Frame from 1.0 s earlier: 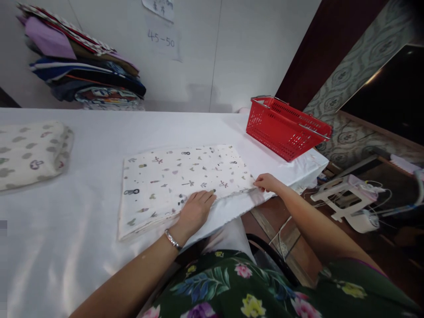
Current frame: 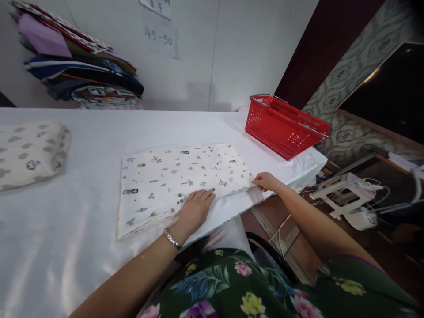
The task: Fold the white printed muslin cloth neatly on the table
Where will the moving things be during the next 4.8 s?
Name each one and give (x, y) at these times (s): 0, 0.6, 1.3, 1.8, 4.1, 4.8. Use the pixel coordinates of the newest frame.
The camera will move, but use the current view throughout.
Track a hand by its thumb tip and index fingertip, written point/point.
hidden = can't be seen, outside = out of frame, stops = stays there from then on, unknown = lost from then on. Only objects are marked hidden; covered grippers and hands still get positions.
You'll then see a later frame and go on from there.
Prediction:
white printed muslin cloth: (185, 180) (184, 181) (185, 180) (197, 176) stops
left hand: (208, 204)/(216, 197) (208, 204)/(215, 197) (207, 204)/(215, 197) (208, 206)/(212, 202) (127, 231)/(118, 247) (126, 231)/(118, 246)

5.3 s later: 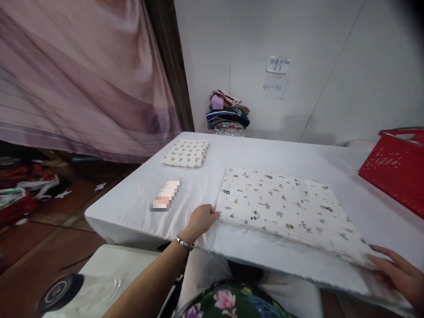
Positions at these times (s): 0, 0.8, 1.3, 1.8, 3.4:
white printed muslin cloth: (280, 202) (273, 198) (270, 199) (267, 198) (265, 197)
left hand: (217, 213)/(213, 219) (218, 209)/(213, 213) (216, 208)/(213, 205) (217, 209)/(213, 208) (216, 210)/(213, 210)
right hand: (364, 254)/(367, 248) (361, 248)/(358, 241) (361, 250)/(362, 241) (324, 218)/(324, 204) (248, 180)/(248, 171)

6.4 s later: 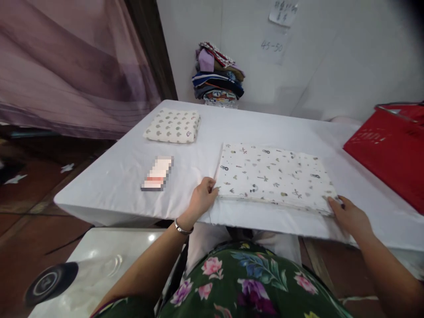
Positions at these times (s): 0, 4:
white printed muslin cloth: (274, 173) (259, 172)
right hand: (330, 198)/(337, 199) (339, 209)/(341, 215)

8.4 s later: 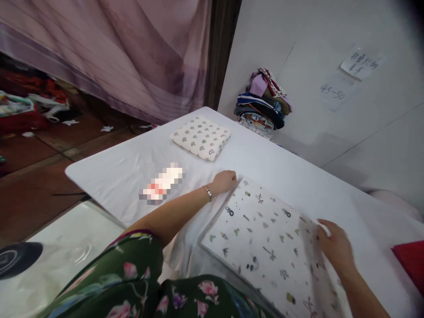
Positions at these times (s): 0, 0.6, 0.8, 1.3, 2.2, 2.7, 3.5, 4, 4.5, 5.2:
white printed muslin cloth: (282, 250) (278, 250) (277, 249) (278, 249) (281, 252) (282, 252) (279, 252) (278, 252) (277, 250) (272, 241)
left hand: (235, 182)/(235, 183) (239, 204)/(237, 201) (235, 197)/(237, 200) (236, 186)/(238, 190) (241, 184)/(244, 184) (242, 180)/(241, 182) (239, 177)/(241, 178) (239, 177)/(240, 178) unknown
right hand: (319, 227)/(315, 221) (239, 186)/(244, 189) (244, 187)/(245, 189) (245, 186)/(245, 188) (244, 185)/(245, 187) (245, 185)/(245, 187) (245, 184)/(244, 185) (239, 187)/(240, 183) (240, 187)/(239, 183) (273, 204)/(279, 195)

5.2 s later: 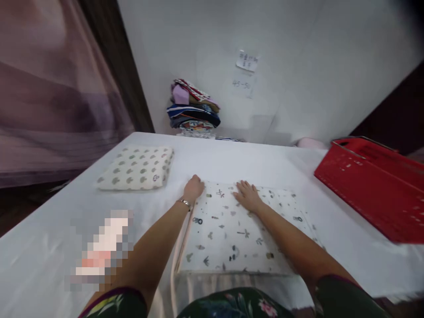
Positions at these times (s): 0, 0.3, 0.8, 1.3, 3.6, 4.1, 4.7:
white printed muslin cloth: (247, 225) (243, 226) (245, 226) (245, 223) (255, 224) (249, 204) (247, 197)
left hand: (201, 184)/(200, 183) (203, 183)/(200, 178) (204, 182)/(200, 177) (204, 182)/(200, 177) (206, 188)/(203, 182) (201, 172)/(201, 168) (203, 168)/(197, 165)
right hand: (236, 193)/(238, 184) (261, 193)/(265, 184) (300, 188)/(297, 190) (291, 187)/(299, 194) unknown

